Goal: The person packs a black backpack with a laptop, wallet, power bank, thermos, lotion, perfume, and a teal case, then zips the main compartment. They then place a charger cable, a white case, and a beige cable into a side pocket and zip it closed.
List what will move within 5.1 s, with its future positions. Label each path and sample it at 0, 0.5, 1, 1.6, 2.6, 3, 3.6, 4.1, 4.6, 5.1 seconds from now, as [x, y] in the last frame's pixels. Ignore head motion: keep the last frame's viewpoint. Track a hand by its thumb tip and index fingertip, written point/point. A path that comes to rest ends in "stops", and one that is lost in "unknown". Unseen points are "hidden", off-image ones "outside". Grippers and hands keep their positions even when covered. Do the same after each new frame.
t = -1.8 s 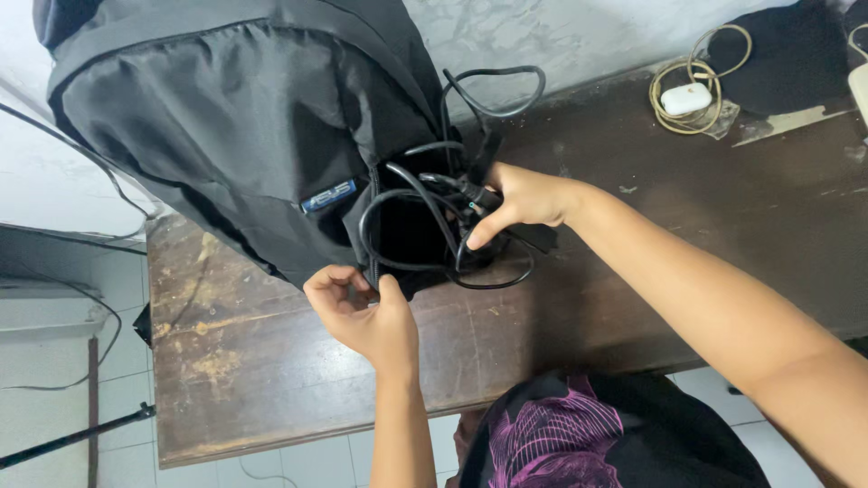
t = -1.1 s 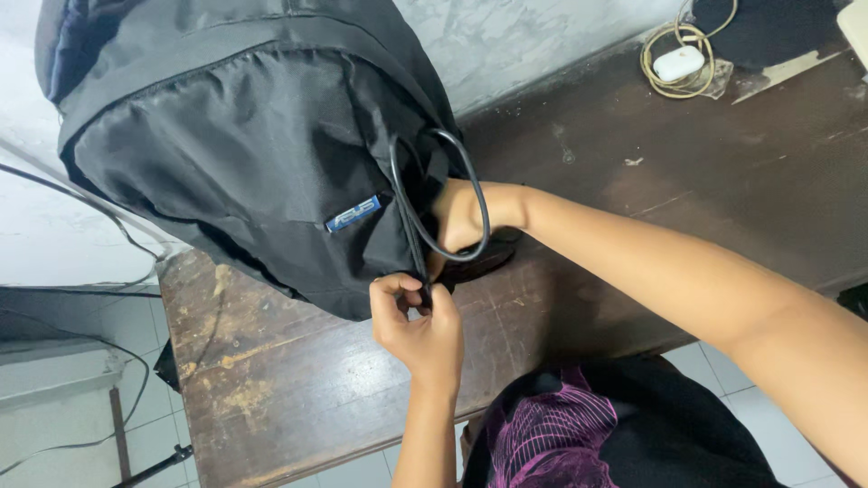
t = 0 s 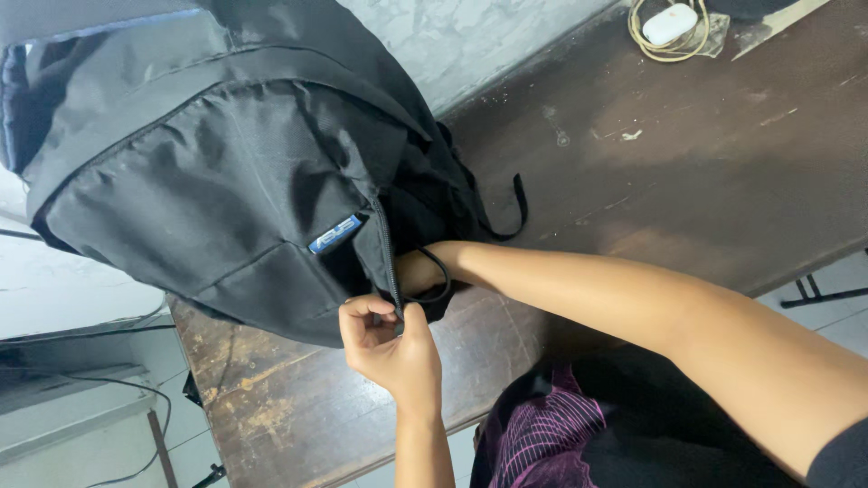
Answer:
white earbud case: [669, 24] [669, 24] [669, 24] [669, 24] [665, 15] [680, 2] [633, 10] [495, 153] [435, 230] [442, 259]
left hand: [409, 303]/[388, 310] [423, 302]/[406, 307] [439, 265]/[428, 275] [603, 150]/[594, 145] [654, 49]/[637, 34] [652, 40]/[644, 23] [600, 69]/[590, 35] [493, 224]/[454, 202] [459, 306]/[438, 285] [442, 314]/[440, 290]
right hand: [379, 305]/[375, 298] [420, 276]/[403, 271] [443, 237]/[419, 240] [703, 71]/[679, 66] [689, 18]/[689, 1] [689, 4]/outside [653, 12]/outside [510, 153]/[512, 134] [447, 235]/[441, 220] [464, 257]/[447, 254]

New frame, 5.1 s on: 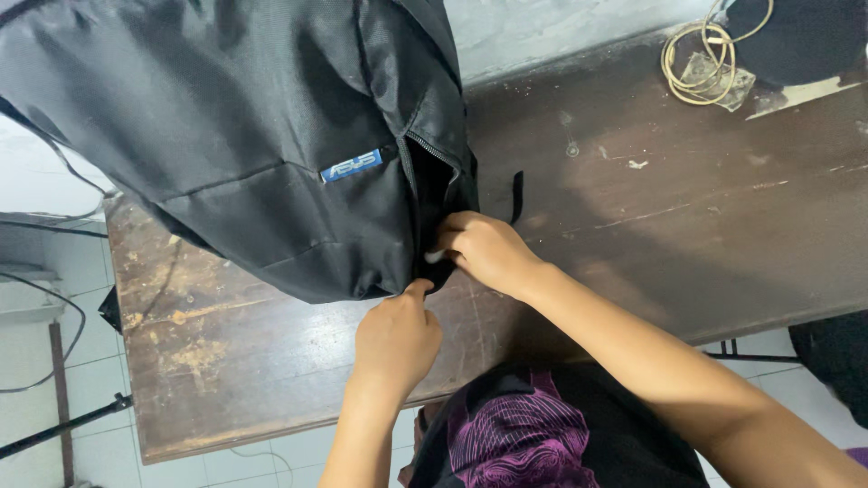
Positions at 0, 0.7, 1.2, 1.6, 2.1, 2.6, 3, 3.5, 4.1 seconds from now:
coiled beige USB cable: [703, 60] [703, 60] [703, 60] [703, 60] [704, 67] [688, 97] [687, 104] [678, 113] [618, 159]
left hand: [421, 312]/[422, 285] [531, 269]/[525, 229] [647, 160]/[640, 135] [654, 127]/[632, 119] [673, 100]/[644, 94] [650, 90]/[655, 97] [650, 84]/[664, 96] [653, 106]/[668, 97] [586, 178]/[604, 164]
right hand: [454, 257]/[438, 250] [590, 163]/[584, 154] [733, 113]/[728, 105] [757, 64]/[764, 48] [734, 43]/[730, 57] [738, 76]/[720, 91] [754, 55]/[717, 64] [674, 172]/[684, 157] [629, 171]/[618, 144]

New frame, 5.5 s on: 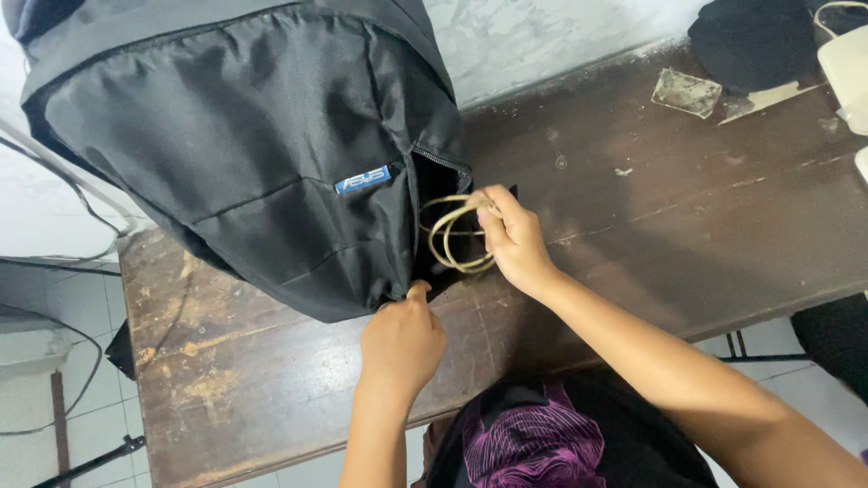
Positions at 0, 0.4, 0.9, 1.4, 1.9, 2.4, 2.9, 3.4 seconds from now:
coiled beige USB cable: [458, 235] [455, 196] [456, 215] [435, 251] [421, 256] [441, 246] [440, 244] [436, 277]
left hand: [426, 312]/[422, 293] [418, 313]/[420, 300] [433, 291]/[426, 307] [421, 276]/[413, 308] [432, 283]/[422, 307] [430, 284]/[426, 296] [433, 283]/[428, 292] [451, 291]/[448, 291]
right hand: [481, 209]/[474, 202] [483, 164]/[476, 161] [481, 205]/[481, 189] [447, 259]/[451, 236] [442, 273]/[428, 260] [450, 275]/[455, 224] [463, 239]/[466, 212] [450, 273]/[437, 266]

